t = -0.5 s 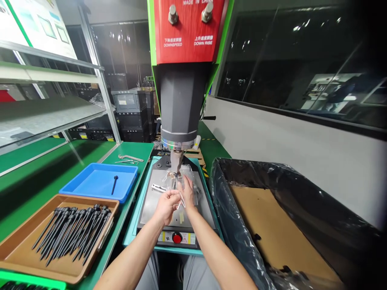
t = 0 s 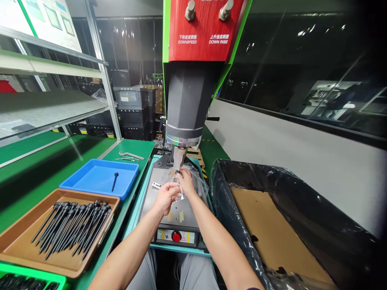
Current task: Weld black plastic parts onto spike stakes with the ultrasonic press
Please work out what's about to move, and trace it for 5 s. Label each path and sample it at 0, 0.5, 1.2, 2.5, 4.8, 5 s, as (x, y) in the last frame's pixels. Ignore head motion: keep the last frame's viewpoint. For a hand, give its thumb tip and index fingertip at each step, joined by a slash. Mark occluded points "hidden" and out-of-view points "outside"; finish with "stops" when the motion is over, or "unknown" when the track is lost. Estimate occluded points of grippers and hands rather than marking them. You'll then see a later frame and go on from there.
black spike stake with round head: (178, 174) (177, 215) (174, 238) hidden hidden hidden
black spike stake with round head: hidden hidden hidden hidden outside (152, 282)
small black plastic cap: hidden hidden hidden hidden (66, 273) (124, 263)
left hand: (182, 188)/(178, 186) (177, 189)/(174, 187) (177, 245)/(179, 238) (68, 228)/(64, 226) (66, 272)/(70, 264) (122, 265)/(123, 256)
right hand: (179, 174)/(177, 171) (182, 204)/(181, 202) (171, 240)/(173, 226) unknown

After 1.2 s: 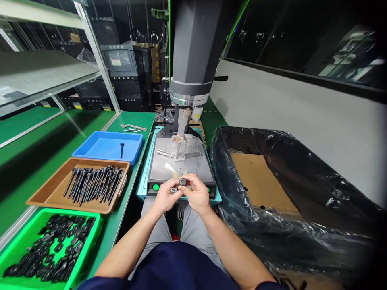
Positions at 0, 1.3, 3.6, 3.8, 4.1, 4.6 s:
black spike stake with round head: hidden hidden (205, 224) (166, 213) (175, 210) (180, 202)
small black plastic cap: hidden hidden (100, 211) (144, 202) (167, 201) (173, 199)
left hand: (184, 190)/(185, 186) (90, 187)/(87, 187) (100, 209)/(101, 206) (143, 202)/(142, 198) (165, 201)/(165, 197) (171, 200)/(173, 194)

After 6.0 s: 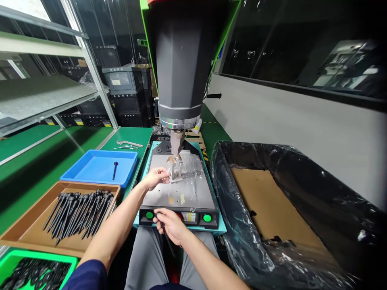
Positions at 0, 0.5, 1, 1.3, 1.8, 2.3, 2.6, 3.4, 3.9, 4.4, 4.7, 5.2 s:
black spike stake with round head: (165, 234) (179, 171) (179, 160) (177, 160) (178, 160) (177, 161) (177, 163) stops
small black plastic cap: (156, 215) (179, 168) (178, 158) stops
left hand: (171, 173)/(168, 175) (171, 171)/(171, 173) (174, 167)/(172, 170) (174, 168)/(173, 171) (176, 169)/(175, 172) (177, 168)/(175, 172) (179, 171)/(177, 175) (166, 148)/(169, 153) unknown
right hand: (155, 214)/(154, 211) (177, 172)/(178, 166) (175, 159)/(177, 155) (175, 159)/(175, 154) (176, 160)/(177, 154) (175, 158)/(176, 156) (183, 164)/(182, 159) (184, 181)/(186, 172) (177, 209)/(176, 205) (202, 234)/(198, 230) (240, 249)/(238, 239) (208, 216)/(213, 212)

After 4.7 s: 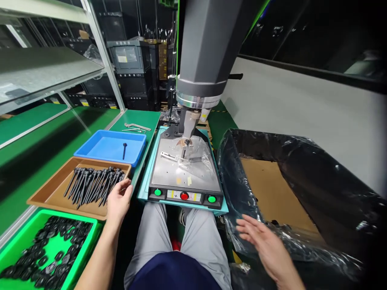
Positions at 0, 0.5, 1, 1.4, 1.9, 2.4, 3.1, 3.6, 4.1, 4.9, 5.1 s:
black spike stake with round head: (186, 148) (186, 148) (186, 148) (186, 148) (186, 148) (186, 148) (186, 148) (187, 142) (189, 144) (186, 188) (184, 187)
small black plastic cap: (187, 142) (187, 142) (187, 142) (187, 142) (187, 142) (187, 142) (187, 142) (188, 140) (190, 142) (185, 186) (183, 186)
left hand: (133, 185)/(129, 180) (150, 194)/(143, 185) (157, 192)/(151, 184) (155, 191)/(150, 186) (137, 185)/(147, 184) (162, 170)/(164, 169) (185, 156)/(181, 158) (182, 147)/(181, 147) (178, 140)/(178, 139) (164, 159)/(159, 155) (178, 181)/(176, 174)
right hand: (246, 225)/(243, 218) (216, 197)/(220, 194) (213, 198)/(221, 194) (213, 201)/(221, 195) (226, 217)/(222, 214) (217, 212)/(212, 211) (176, 188)/(174, 183) (188, 145)/(188, 139) (186, 142)/(190, 141) (183, 193)/(181, 182) (183, 192)/(185, 176)

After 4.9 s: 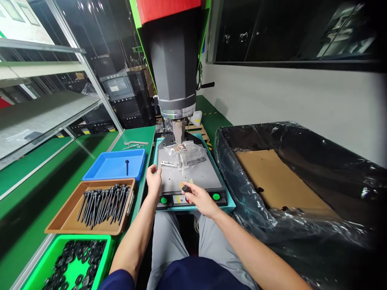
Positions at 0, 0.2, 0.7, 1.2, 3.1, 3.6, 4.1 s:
black spike stake with round head: (187, 190) (184, 190) (172, 195) (160, 204) hidden hidden hidden
small black plastic cap: (185, 188) (183, 188) (168, 191) (154, 198) hidden hidden hidden
small black plastic cap: hidden hidden hidden hidden (81, 276) (94, 247) (168, 212)
left hand: (163, 168)/(157, 166) (176, 185)/(174, 179) (170, 197)/(165, 186) (160, 206)/(161, 203) (89, 283)/(84, 284) (94, 248)/(97, 242) (165, 218)/(164, 210)
right hand: (184, 195)/(181, 186) (183, 194)/(182, 179) (176, 203)/(172, 201) (161, 215)/(164, 214) unknown

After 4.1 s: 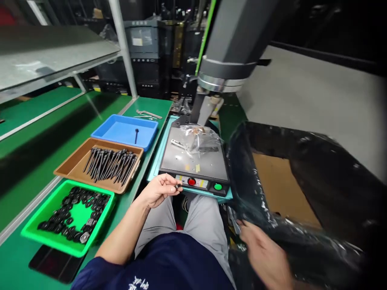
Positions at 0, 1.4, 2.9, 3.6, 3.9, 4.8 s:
black spike stake with round head: (237, 226) (193, 198) (185, 176) (201, 140) (203, 131) (199, 133)
small black plastic cap: (178, 186) (188, 186) hidden (201, 137) (203, 129) (199, 130)
left hand: (175, 191)/(173, 183) (188, 185)/(186, 184) (190, 149)/(190, 150) (188, 141)/(187, 145) (191, 137)/(192, 143) (188, 139)/(188, 144)
right hand: (219, 218)/(216, 215) (198, 205)/(191, 207) (177, 156)/(176, 151) (200, 139)/(200, 134) (201, 130)/(201, 126) (202, 133)/(203, 127)

